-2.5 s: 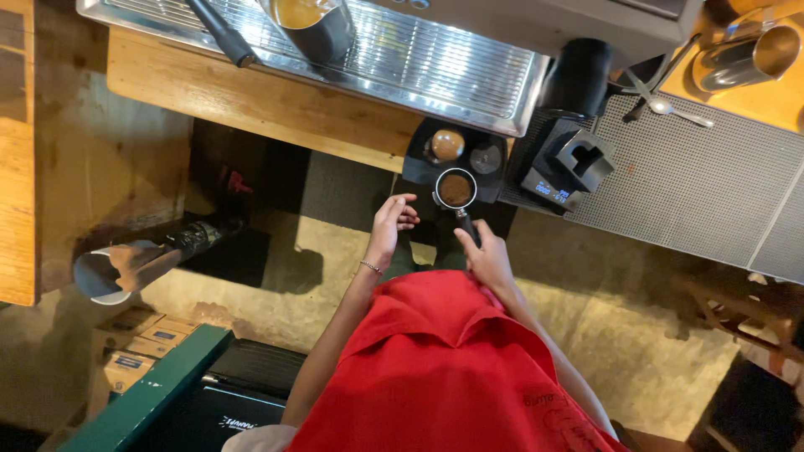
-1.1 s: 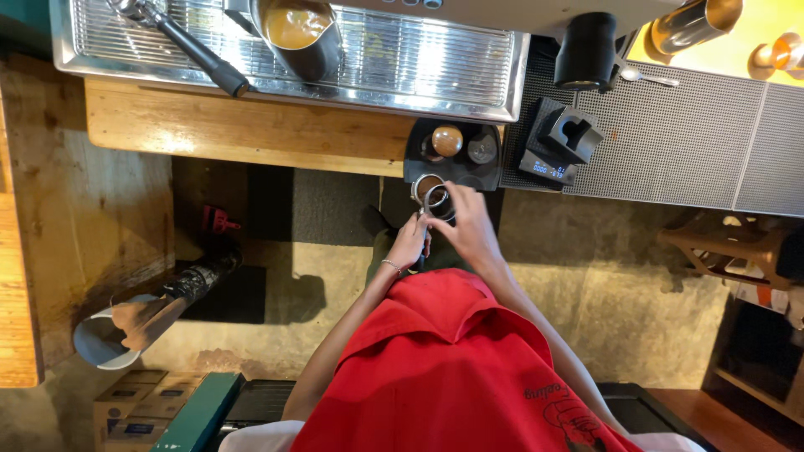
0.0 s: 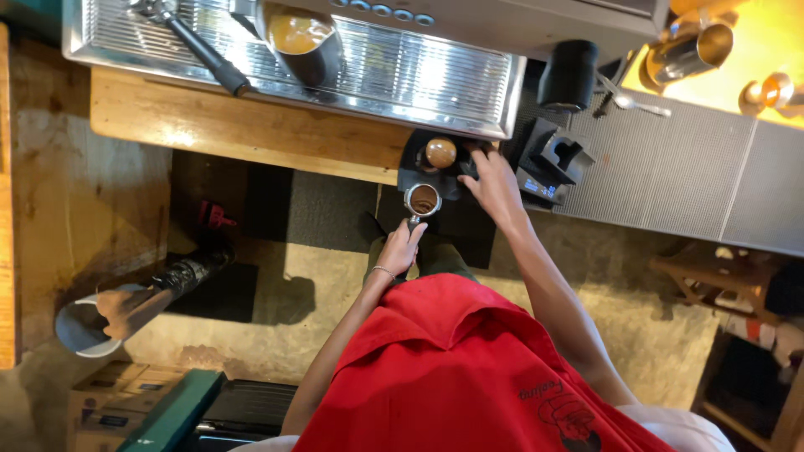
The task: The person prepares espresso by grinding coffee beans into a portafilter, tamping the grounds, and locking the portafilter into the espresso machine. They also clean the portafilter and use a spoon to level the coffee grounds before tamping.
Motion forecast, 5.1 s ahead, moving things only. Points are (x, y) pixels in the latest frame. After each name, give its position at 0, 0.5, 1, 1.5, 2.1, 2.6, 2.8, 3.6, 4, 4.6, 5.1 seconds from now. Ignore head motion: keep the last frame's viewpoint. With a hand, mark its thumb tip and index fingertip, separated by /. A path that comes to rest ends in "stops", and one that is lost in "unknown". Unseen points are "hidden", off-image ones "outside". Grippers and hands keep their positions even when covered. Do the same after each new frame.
round black coffee distributor: (475, 154) (426, 197) (417, 202) (418, 201) (425, 200) (475, 157) (474, 158) (476, 165) stops
wooden-handled tamper: (440, 153) (440, 153) (440, 153) (440, 153) (440, 153) (440, 153) (440, 153) (429, 194) (422, 201) (417, 199) (410, 197)
right hand: (462, 181)/(469, 145) (416, 220)/(415, 180) (421, 223)/(409, 188) (413, 224)/(409, 190) (417, 218)/(418, 180) (462, 180)/(470, 143) (465, 183)/(470, 145) (419, 209)/(423, 175) (416, 218)/(418, 185) (404, 198)/(417, 200) (403, 201)/(414, 205)

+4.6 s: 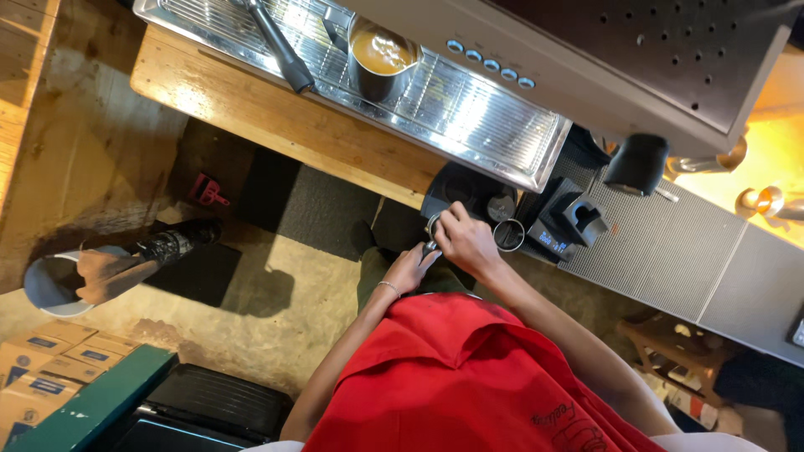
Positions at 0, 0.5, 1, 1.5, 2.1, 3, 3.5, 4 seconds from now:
black-handled portafilter with coffee grounds: (431, 245) (429, 245) (428, 244) (432, 243) (416, 242) (417, 269) (434, 229) (427, 174)
wooden-handled tamper: (447, 229) (441, 225) (447, 228) (462, 223) (477, 192) stops
left hand: (435, 252)/(429, 260) (434, 254)/(427, 253) (434, 253)/(427, 257) (435, 252)/(428, 260) (419, 252)/(413, 260) (413, 283)/(399, 287) (427, 227)/(418, 257) (407, 169)/(387, 209)
right hand: (436, 224)/(447, 229) (434, 227)/(443, 233) (436, 226)/(447, 228) (457, 235)/(463, 206) (430, 209)/(434, 193) (435, 295)/(422, 252) (429, 252)/(421, 238) (401, 189)/(401, 175)

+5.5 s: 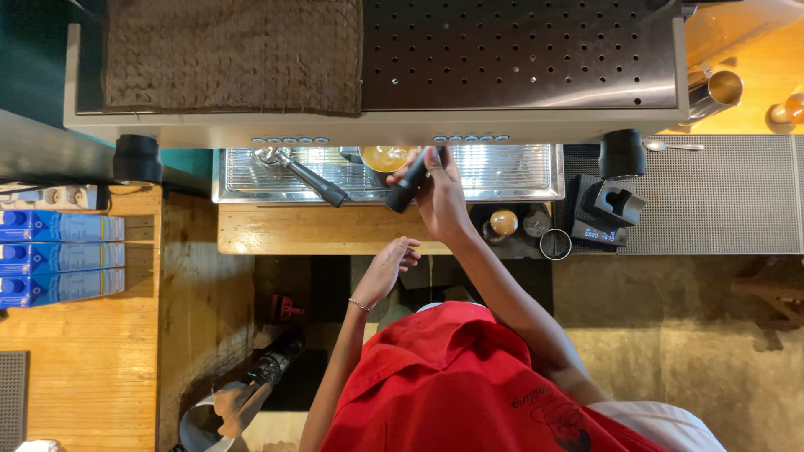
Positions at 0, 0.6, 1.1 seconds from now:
black-handled portafilter with coffee grounds: (420, 169) (437, 174) (437, 174)
left hand: (403, 239)/(418, 245) (402, 215)/(415, 214) (363, 184)/(357, 168)
right hand: (431, 150)/(426, 145) (447, 165)/(443, 166) (459, 141)/(445, 175)

